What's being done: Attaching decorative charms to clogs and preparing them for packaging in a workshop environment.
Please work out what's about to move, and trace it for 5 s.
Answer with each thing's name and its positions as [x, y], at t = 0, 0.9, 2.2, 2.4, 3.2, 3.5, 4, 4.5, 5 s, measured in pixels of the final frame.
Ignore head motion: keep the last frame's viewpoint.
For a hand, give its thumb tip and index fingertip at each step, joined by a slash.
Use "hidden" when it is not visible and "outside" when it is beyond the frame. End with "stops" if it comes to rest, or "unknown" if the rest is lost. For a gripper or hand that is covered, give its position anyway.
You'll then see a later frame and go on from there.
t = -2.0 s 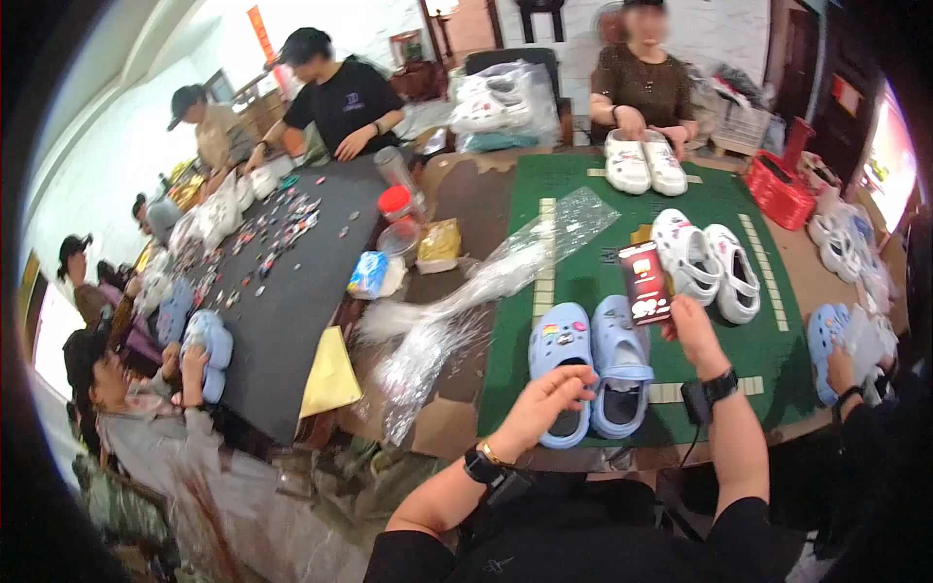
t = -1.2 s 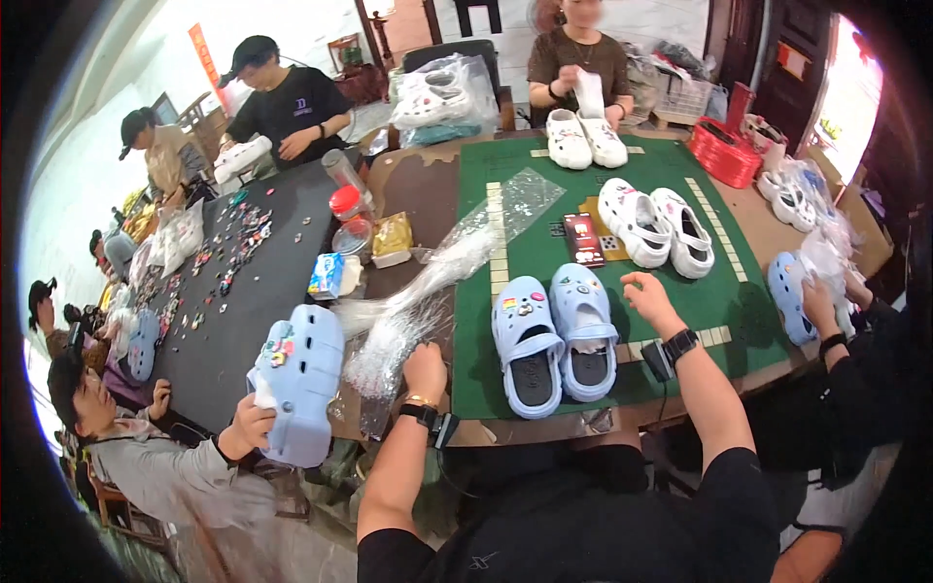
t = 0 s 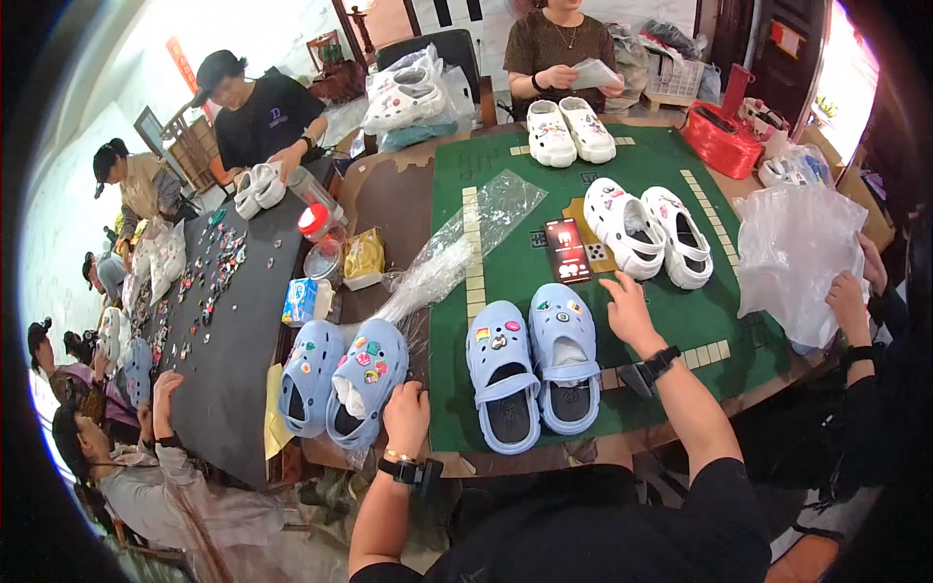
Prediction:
left hand: [424, 393]/[419, 386] [428, 366]/[425, 371] [453, 369]/[451, 369] [457, 380]/[455, 381] [458, 383]/[456, 385] [458, 385]/[456, 387] [464, 374]/[462, 373] [464, 382]/[461, 381] [465, 383]/[462, 382]
right hand: [615, 306]/[605, 283] [615, 354]/[617, 333] unknown

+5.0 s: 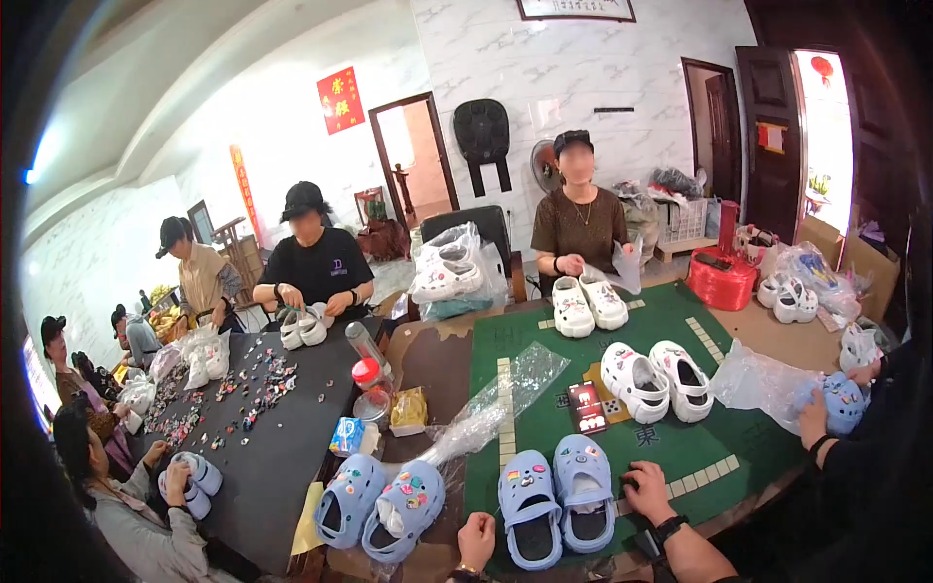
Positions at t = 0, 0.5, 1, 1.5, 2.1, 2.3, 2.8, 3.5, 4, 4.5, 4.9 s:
thin clear plastic tie: hidden hidden hidden hidden hidden hidden hidden hidden [605, 537] [632, 504] hidden
left hand: [491, 520]/[488, 519] [491, 524]/[489, 522] [493, 522]/[490, 522] [494, 521]/[491, 521] [494, 522]/[492, 521] [494, 522]/[492, 521] [495, 520]/[492, 519] [511, 513]/[512, 517] [608, 546]/[608, 548] [628, 516]/[634, 497] [583, 509]/[581, 496]
right hand: [627, 489]/[626, 478] [629, 492]/[628, 480] [632, 491]/[631, 479] [632, 489]/[631, 477] [633, 489]/[632, 476] [633, 490]/[632, 477] [632, 487]/[630, 474] [641, 491]/[637, 485] [617, 540]/[609, 535] [640, 508]/[633, 509] [613, 529]/[618, 503]

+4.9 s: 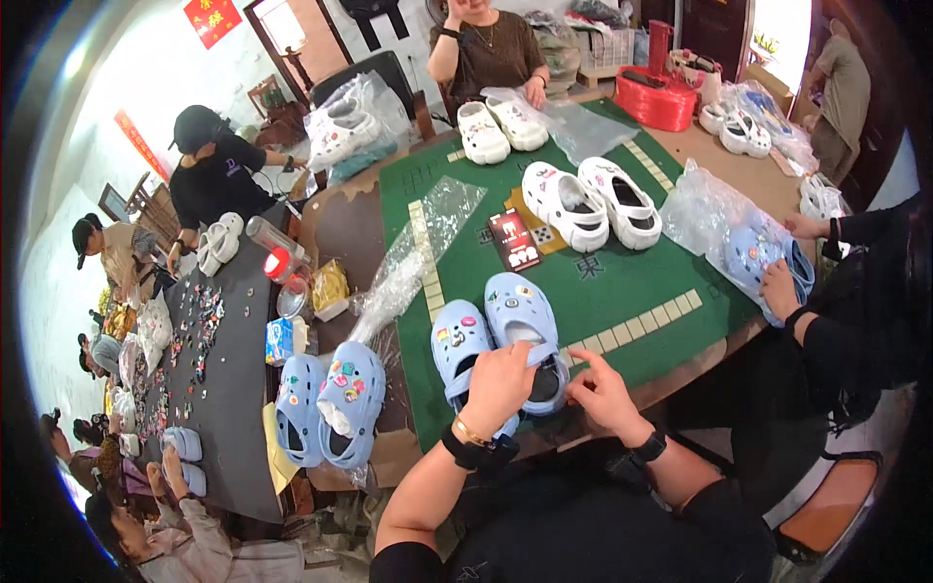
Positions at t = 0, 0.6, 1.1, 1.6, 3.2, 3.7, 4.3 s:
left hand: [531, 367]/[525, 352] [547, 361]/[538, 369] [555, 347]/[548, 354] [551, 344]/[546, 336] [562, 352]/[559, 346] [564, 355]/[564, 348] [566, 358]/[565, 352]
right hand: [570, 387]/[570, 355] [561, 375]/[568, 335] [562, 373]/[568, 336] [560, 371]/[570, 338] [575, 351]/[572, 343] [578, 350]/[571, 343] [577, 354]/[578, 352]

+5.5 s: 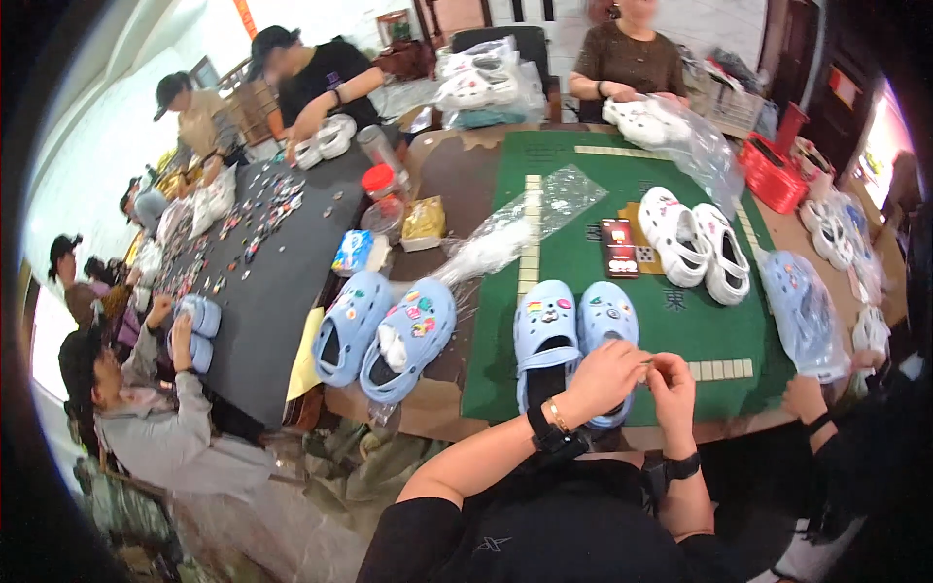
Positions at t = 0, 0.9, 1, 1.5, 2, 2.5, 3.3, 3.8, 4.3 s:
pair of blue clogs with rainbow charm: [577, 351] [576, 353] [574, 354] [597, 358] [744, 372] stops
pair of blue clogs with colorful charms: [385, 334] [383, 334] [381, 334] [382, 330] [382, 334] [382, 331] [544, 331] [565, 364] [561, 371]
left hand: [638, 371]/[640, 360] [358, 365]/[338, 354] [358, 363]/[340, 355] [357, 365]/[341, 364] [349, 360]/[337, 360] [344, 345]/[336, 341] [528, 347]/[516, 346] [524, 357]/[510, 336] [492, 319]/[479, 305]
right hand: [647, 372]/[646, 367] [564, 407]/[570, 360] [563, 407]/[563, 358] [630, 368]/[629, 352] [764, 401]/[770, 383] [774, 407]/[791, 377] [619, 378]/[634, 341] [607, 387]/[627, 347] [607, 390]/[621, 358]

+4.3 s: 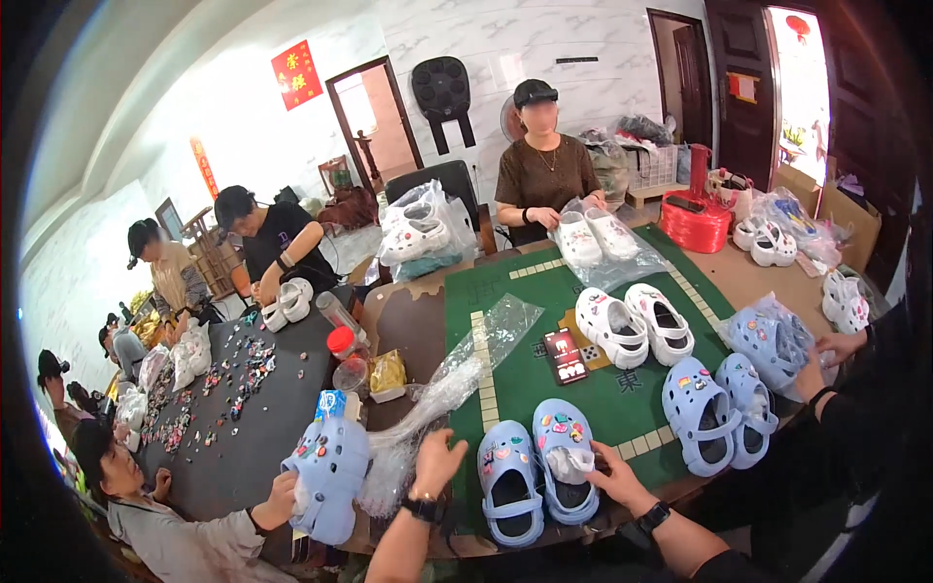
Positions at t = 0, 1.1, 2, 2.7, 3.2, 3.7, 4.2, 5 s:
thin clear plastic tie: hidden hidden [376, 362] [559, 501] [571, 530] [559, 548] [526, 526] [566, 500]
left hand: [467, 444]/[453, 435] [432, 419]/[424, 421] [376, 359]/[380, 361] [544, 512]/[551, 506] [528, 546]/[543, 537] [553, 569]/[569, 559] [510, 504]/[504, 497] [546, 496]/[547, 491]
right hand: [587, 476]/[594, 445] [594, 470]/[592, 456] [601, 470]/[599, 455] [577, 513]/[567, 491] [598, 524]/[591, 523] [551, 540]/[553, 552] [525, 534]/[535, 544] [589, 522]/[586, 524]

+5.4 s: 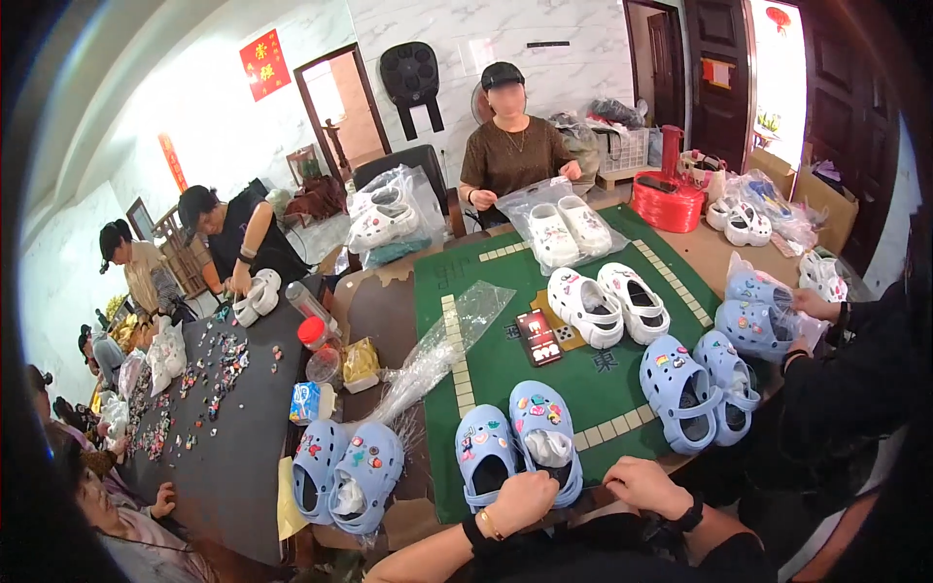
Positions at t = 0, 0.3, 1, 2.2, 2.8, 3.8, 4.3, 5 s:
thin clear plastic tie: [583, 482] [584, 466] [555, 473] [553, 444] [551, 443] [541, 436] stops
left hand: [550, 497]/[541, 496] [562, 473]/[555, 468] [543, 452]/[542, 451] [553, 451]/[551, 450] [545, 445]/[552, 439] [536, 440]/[544, 430] [528, 444]/[525, 425] [529, 445]/[528, 441]
right hand: [609, 488]/[606, 485] [611, 471]/[611, 468] [572, 532]/[573, 529] [559, 448]/[554, 436] [540, 451]/[538, 441] [540, 443]/[535, 433] [546, 439]/[545, 444] [536, 443]/[533, 444]

